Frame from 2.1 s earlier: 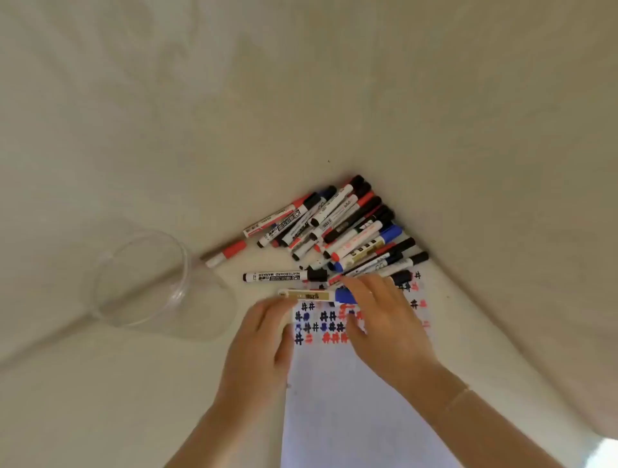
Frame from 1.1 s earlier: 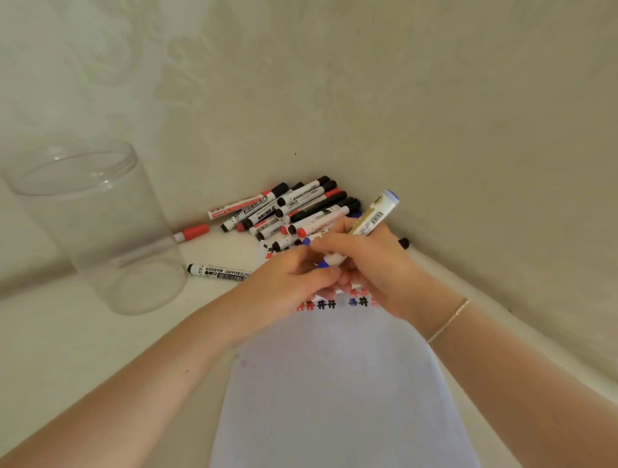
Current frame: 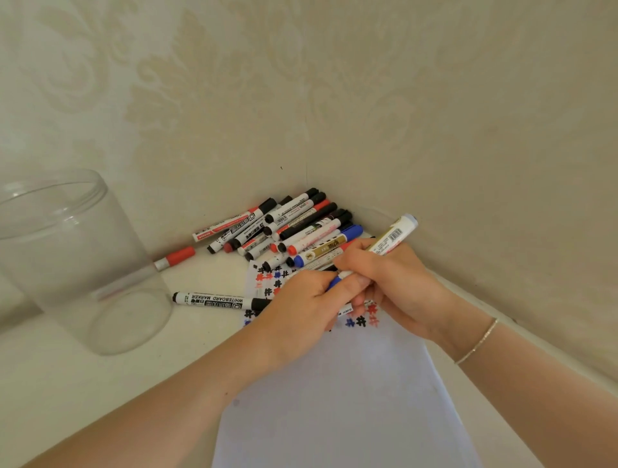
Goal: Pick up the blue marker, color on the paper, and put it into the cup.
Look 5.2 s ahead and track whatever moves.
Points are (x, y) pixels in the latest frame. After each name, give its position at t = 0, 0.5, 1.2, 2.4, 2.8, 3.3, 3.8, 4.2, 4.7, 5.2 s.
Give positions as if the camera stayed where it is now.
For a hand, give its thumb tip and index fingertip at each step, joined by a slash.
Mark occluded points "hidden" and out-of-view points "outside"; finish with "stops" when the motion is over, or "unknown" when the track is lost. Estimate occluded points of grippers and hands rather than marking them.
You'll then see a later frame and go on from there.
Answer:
blue marker with gold label: (372, 251) (360, 257) (436, 248) (419, 264) (337, 304) (336, 305) (337, 304) (337, 304) (363, 275) (335, 277)
left hand: (367, 269)/(359, 310) (361, 279)/(365, 296) (357, 314)/(364, 313) (292, 365)/(308, 293) (280, 326)/(296, 287) (279, 325)/(294, 287) (280, 325)/(296, 286) (280, 325)/(296, 287) (262, 270)/(282, 246) (279, 293)/(273, 270)
right hand: (332, 262)/(346, 273) (324, 258)/(341, 268) (417, 220)/(418, 242) (379, 246)/(387, 270) (291, 308)/(297, 320) (288, 312)/(306, 325) (289, 312)/(305, 326) (289, 310)/(299, 325) (312, 255)/(313, 260) (321, 260)/(318, 267)

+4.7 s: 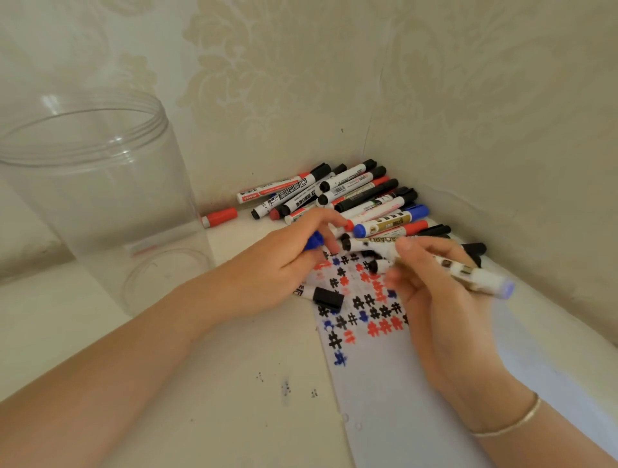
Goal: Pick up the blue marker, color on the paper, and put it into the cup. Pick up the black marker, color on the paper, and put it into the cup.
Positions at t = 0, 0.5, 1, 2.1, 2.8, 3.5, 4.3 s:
blue marker with gold label: (452, 270) (405, 266) (363, 257) (266, 117) (132, 183) (129, 234) (129, 234)
black-capped whiteboard marker: (302, 290) (302, 290) (302, 290) (282, 284) (274, 190) (363, 202) (425, 273)
left hand: (325, 247)/(353, 222) (343, 277)/(341, 249) (339, 241)/(347, 249) (272, 48)/outside (106, 89)/(110, 110) (343, 229)/(339, 233) (338, 332)/(339, 308)
right hand: (404, 239)/(400, 244) (401, 246)/(399, 253) (387, 247)/(362, 247) (306, 278)/(305, 252) (259, 233)/(261, 196) (316, 199)/(329, 214) (355, 283)/(368, 297)

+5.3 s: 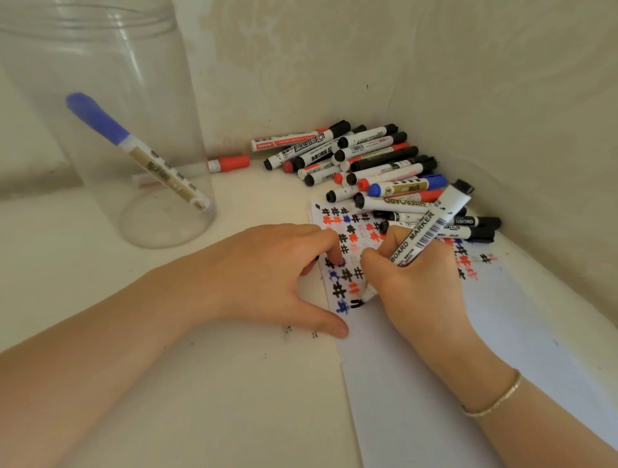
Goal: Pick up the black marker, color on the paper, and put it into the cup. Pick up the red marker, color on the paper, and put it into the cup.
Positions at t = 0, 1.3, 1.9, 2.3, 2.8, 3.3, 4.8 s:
black-capped whiteboard marker: (415, 241) (419, 247) (378, 241) (368, 236) hidden outside (144, 143)
slim red marker: (289, 139) (289, 139) (289, 139) (289, 139) (289, 139) (299, 129) (490, 202)
left hand: (356, 333)/(345, 265) (334, 255)/(335, 232) (356, 229)/(350, 240) (337, 213)/(329, 231) unknown
right hand: (367, 254)/(384, 270) (393, 223)/(399, 239) (400, 214)/(386, 234) (386, 208)/(384, 239) (294, 135)/(289, 124) (288, 187)/(278, 169) (444, 170)/(424, 197)

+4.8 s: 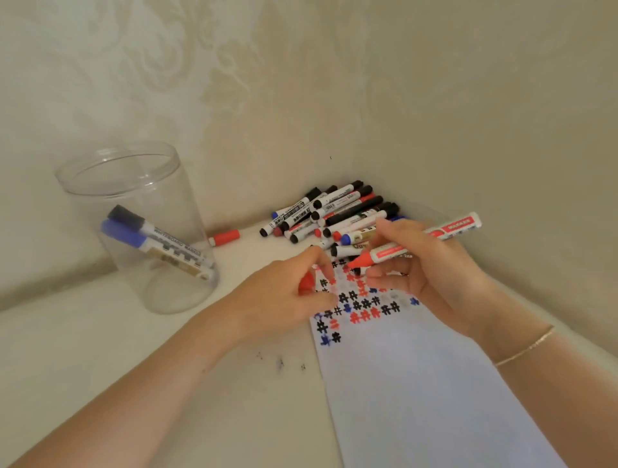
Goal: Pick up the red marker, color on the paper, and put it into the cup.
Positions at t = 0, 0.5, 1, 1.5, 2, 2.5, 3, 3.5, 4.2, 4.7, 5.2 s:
slim red marker: (415, 241) (393, 275) (394, 275) (392, 274) (387, 275) (410, 272) (378, 276) (346, 296) (178, 74) (126, 142) (150, 189)
red marker with white barrel: (200, 245) (200, 245) (200, 245) (200, 245) (200, 245) (200, 245) (200, 245) (200, 245) (200, 245) (219, 234) (259, 166)
left hand: (346, 297)/(339, 280) (334, 305)/(329, 302) (334, 306)/(328, 301) (334, 305)/(328, 300) (335, 306)/(328, 300) (327, 285)/(338, 250) (331, 294)/(337, 276) (330, 256)/(325, 295) (170, 54)/(139, 4) (112, 96)/(111, 75) (230, 89)/(249, 75)
right hand: (372, 225)/(367, 244) (351, 291)/(364, 299) (347, 295)/(364, 307) (345, 294)/(360, 307) (348, 296)/(366, 309) (381, 247)/(371, 259) (367, 255)/(354, 270) (348, 263)/(366, 284) (256, 145)/(241, 162) (241, 230)/(221, 224) (265, 154)/(261, 154)

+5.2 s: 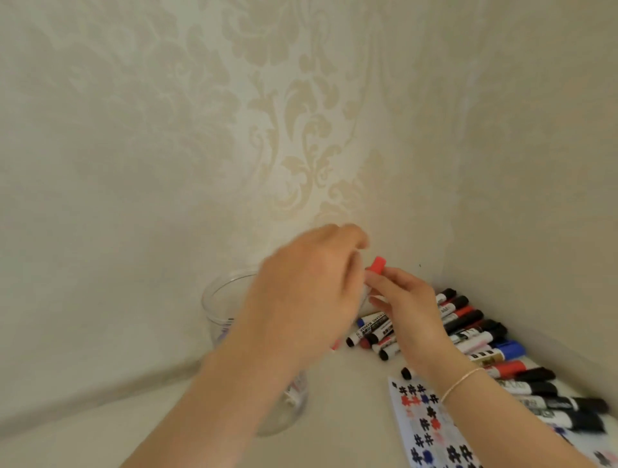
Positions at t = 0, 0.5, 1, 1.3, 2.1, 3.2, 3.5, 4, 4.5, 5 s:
slim red marker: (264, 307) (274, 341) stops
red marker with white barrel: (363, 294) (414, 343) (439, 327) (455, 341) (542, 434) (528, 451) (535, 445) (529, 448) (525, 450) (566, 461)
left hand: (358, 248)/(372, 233) (371, 321)/(361, 314) (422, 347)/(428, 345) (439, 356)/(447, 378) (433, 393)/(417, 413) (444, 434)/(414, 426) (444, 433)/(414, 426) (445, 433)/(414, 426) (446, 432)/(416, 425) (426, 409)/(436, 413)
right hand: (365, 275)/(359, 274) (384, 324)/(388, 321) (388, 317)/(407, 340) (401, 328)/(419, 356) (462, 416)/(467, 420) (470, 454)/outside (476, 449)/outside (470, 456)/outside (475, 449)/outside (528, 395)/(515, 423)

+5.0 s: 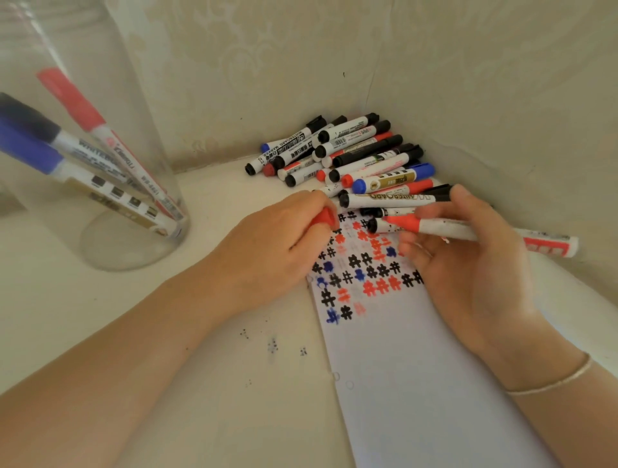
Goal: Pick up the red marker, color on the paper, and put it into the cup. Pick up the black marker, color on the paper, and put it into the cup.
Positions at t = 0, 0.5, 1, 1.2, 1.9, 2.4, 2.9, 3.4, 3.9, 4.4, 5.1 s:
red marker with white barrel: (478, 234) (464, 238) (411, 233) (394, 227) (370, 238) outside outside (120, 157) (95, 169) stops
black-capped whiteboard marker: (286, 145) (286, 145) (286, 145) (286, 145) (286, 145) (286, 145) (288, 137) (219, 27) (364, 35) (522, 94) (446, 238)
left hand: (332, 219)/(342, 224) (364, 264)/(371, 245) (381, 241)/(395, 233) (373, 223)/(383, 232) (365, 201)/(353, 243) outside unknown
right hand: (445, 188)/(427, 214) (421, 206)/(419, 231) (440, 185)/(385, 224) (426, 190)/(431, 213) (394, 198)/(407, 236) outside/(322, 30) (284, 212)/(270, 185) (208, 20)/(210, 3) outside (415, 120)/(428, 139) (387, 249)/(404, 265)

